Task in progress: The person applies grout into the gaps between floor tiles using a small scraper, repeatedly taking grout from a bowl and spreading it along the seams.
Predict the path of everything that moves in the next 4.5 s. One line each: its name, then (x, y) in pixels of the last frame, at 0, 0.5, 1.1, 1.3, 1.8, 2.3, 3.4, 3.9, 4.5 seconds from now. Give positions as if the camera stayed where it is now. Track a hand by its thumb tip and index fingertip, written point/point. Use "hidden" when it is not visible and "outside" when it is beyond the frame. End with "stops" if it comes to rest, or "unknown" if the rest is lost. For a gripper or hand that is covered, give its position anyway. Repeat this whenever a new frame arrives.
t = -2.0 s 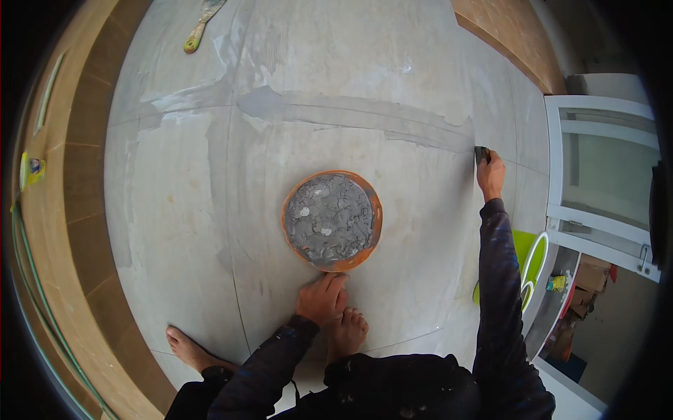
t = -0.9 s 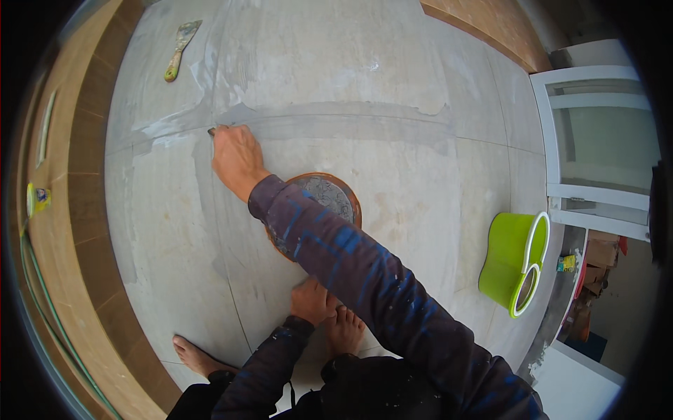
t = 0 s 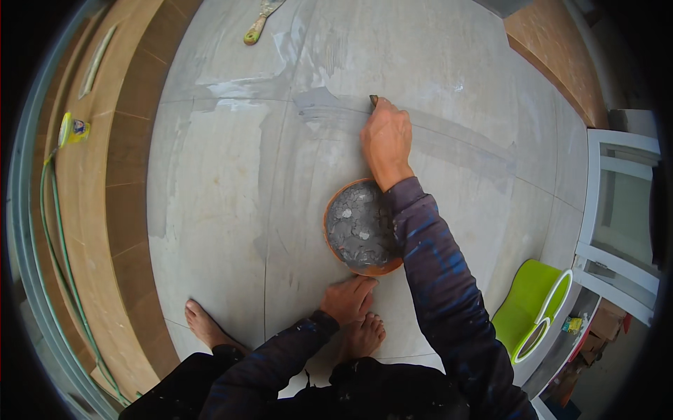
orange bowl of grout: (364, 227) (351, 224) (357, 222) (361, 223) (361, 226) (379, 226) (347, 274) (307, 333) (275, 371)
small flat grout scraper: (374, 101) (302, 100) (502, 168) (514, 159) (367, 109) (292, 77) (219, 166) (256, 221) (278, 191)
left hand: (366, 294)/(371, 283) (360, 291)/(363, 282) (364, 290)/(368, 279) (365, 291)/(370, 280) (370, 289)/(370, 278) (367, 268)/(372, 277) (340, 316)/(335, 318) (290, 363)/(296, 367) (260, 391)/(267, 391)
right hand: (376, 113)/(378, 108) (314, 110)/(313, 97) (502, 179)/(506, 167) (513, 164)/(514, 162) (368, 121)/(372, 116) (309, 84)/(296, 74) (225, 162)/(218, 156) (270, 222)/(252, 214) (295, 204)/(279, 194)

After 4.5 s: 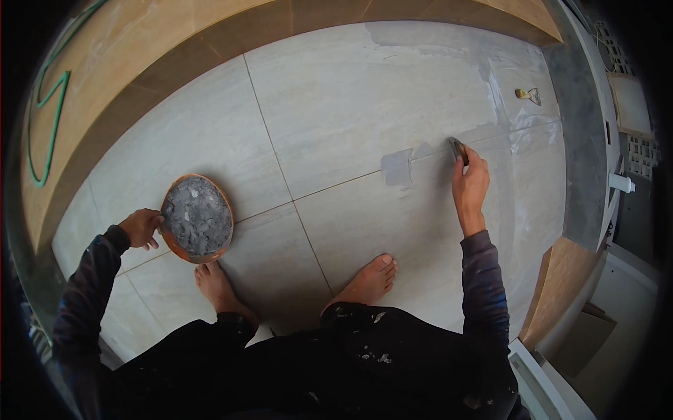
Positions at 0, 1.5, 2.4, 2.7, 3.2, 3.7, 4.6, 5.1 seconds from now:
small flat grout scraper: (459, 150) (344, 183) (350, 201) (367, 190) (371, 182) (302, 166) (286, 178) (282, 129)
left hand: (159, 220)/(161, 228) (194, 276)/(181, 254) (179, 265)/(164, 246) (180, 264)/(165, 246) (186, 261)/(172, 241) (192, 260)/(176, 240) (185, 251)/(169, 234) (186, 250)/(170, 234)
right hand: (452, 165)/(456, 151) (346, 201)/(348, 185) (363, 208)/(361, 190) (374, 206)/(369, 192) (374, 197)/(376, 181) (318, 182)/(309, 164) (310, 185)/(303, 184) (308, 134)/(288, 129)

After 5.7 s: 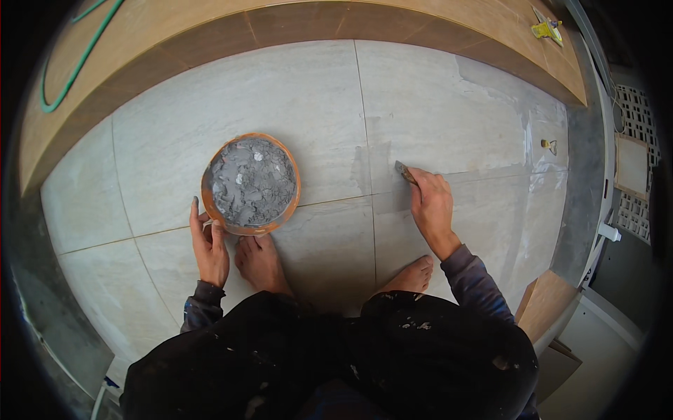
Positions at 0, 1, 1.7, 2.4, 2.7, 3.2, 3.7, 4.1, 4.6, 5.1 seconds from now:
small flat grout scraper: (406, 173) (397, 148) (410, 158) (266, 210) (285, 201) (361, 67) (360, 59) (355, 99) (364, 89) (359, 173)
left hand: (216, 220)/(196, 199) (218, 217)/(212, 198) (213, 213)/(219, 199) (215, 202)/(215, 195) (214, 202)/(215, 195) (215, 205)/(220, 196) (215, 205)/(214, 197) (213, 203)/(214, 195) (211, 202)/(214, 194) (202, 200)/(213, 190)
right hand: (413, 193)/(407, 176) (399, 157)/(392, 141) (411, 162)/(408, 153) (281, 217)/(270, 202) (291, 203)/(286, 192) (368, 80)/(363, 66) (376, 68)/(367, 56) (372, 108)/(359, 95) (380, 99)/(368, 82) (371, 189)/(359, 171)

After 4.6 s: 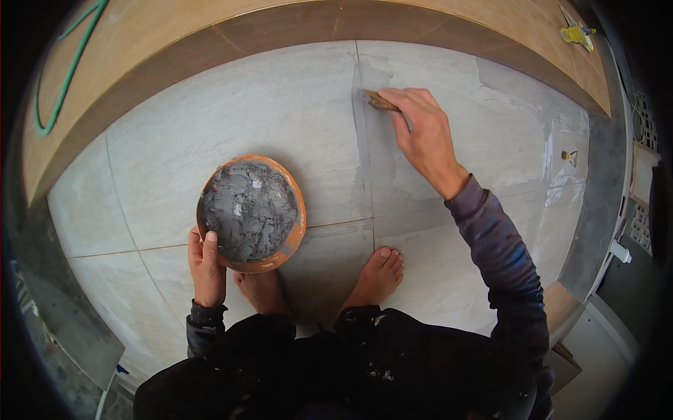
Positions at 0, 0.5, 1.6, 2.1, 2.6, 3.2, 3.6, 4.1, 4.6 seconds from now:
orange bowl of grout: (251, 214) (247, 214) (247, 213) (245, 205) stops
small flat grout scraper: (380, 101) (372, 197) (359, 137) (382, 230) (397, 192) (391, 224) (403, 201) (400, 208) (375, 254)
left hand: (207, 232)/(211, 220) (198, 229)/(210, 214) (184, 225)/(205, 209) (183, 214)/(204, 196) (183, 214)/(203, 194) (182, 216)/(202, 196) (182, 217)/(201, 195) (181, 217)/(199, 196) (179, 217)/(195, 191)
right hand: (399, 113)/(385, 93) (386, 214)/(372, 196) (375, 140)/(364, 123) (387, 248)/(381, 236) (397, 219)/(398, 202) (396, 241)/(393, 226) (401, 224)/(400, 207) (397, 229)/(396, 214) (368, 263)/(367, 249)

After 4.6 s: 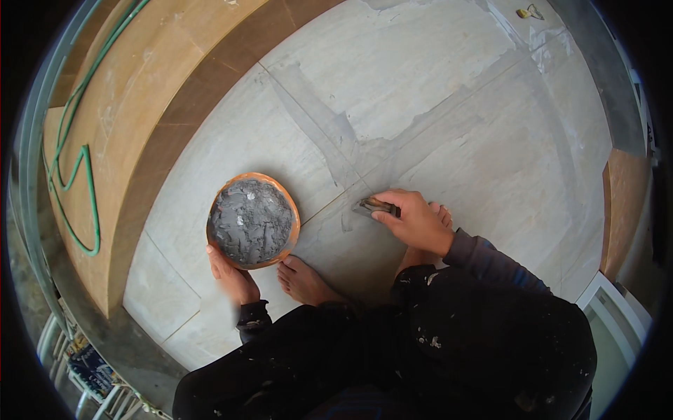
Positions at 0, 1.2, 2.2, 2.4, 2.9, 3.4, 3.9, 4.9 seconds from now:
small flat grout scraper: (379, 207) (371, 174) (353, 185) (364, 224) (290, 218) (355, 202) (357, 222) (391, 147)
right hand: (376, 218)/(370, 206) (386, 176)/(373, 167) (370, 193)/(351, 173) (376, 228)/(361, 214) (301, 221)/(291, 209) (369, 212)/(358, 195) (369, 229)/(357, 215) (395, 162)/(388, 144)

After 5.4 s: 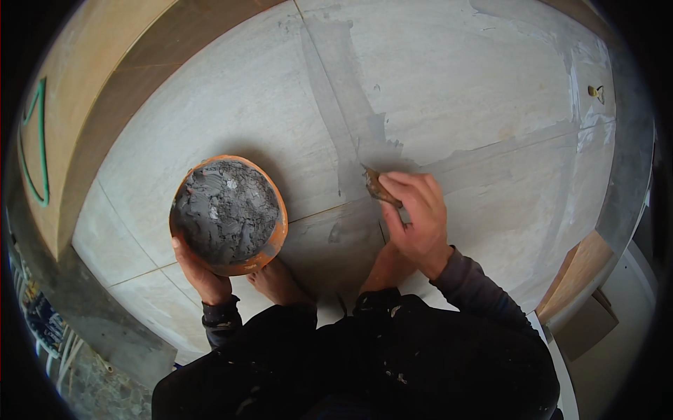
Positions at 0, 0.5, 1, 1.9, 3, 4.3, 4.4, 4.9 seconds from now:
orange bowl of grout: (229, 215) (231, 207) (227, 202) (234, 211) stops
small flat grout scraper: (381, 187) (354, 241) (423, 165) (396, 197) (505, 167) (503, 161) (502, 160) (497, 158)
left hand: (169, 240)/(183, 209) (170, 237)/(184, 205) (170, 233)/(179, 204) (394, 228)/(390, 190) outside (385, 8)/outside (412, 10)/outside outside
right hand: (382, 210)/(379, 187) (365, 251)/(356, 236) (439, 178)/(427, 170) (424, 199)/(410, 192) (513, 181)/(507, 166) (512, 176)/(505, 162) (512, 175)/(504, 162) (507, 171)/(500, 159)

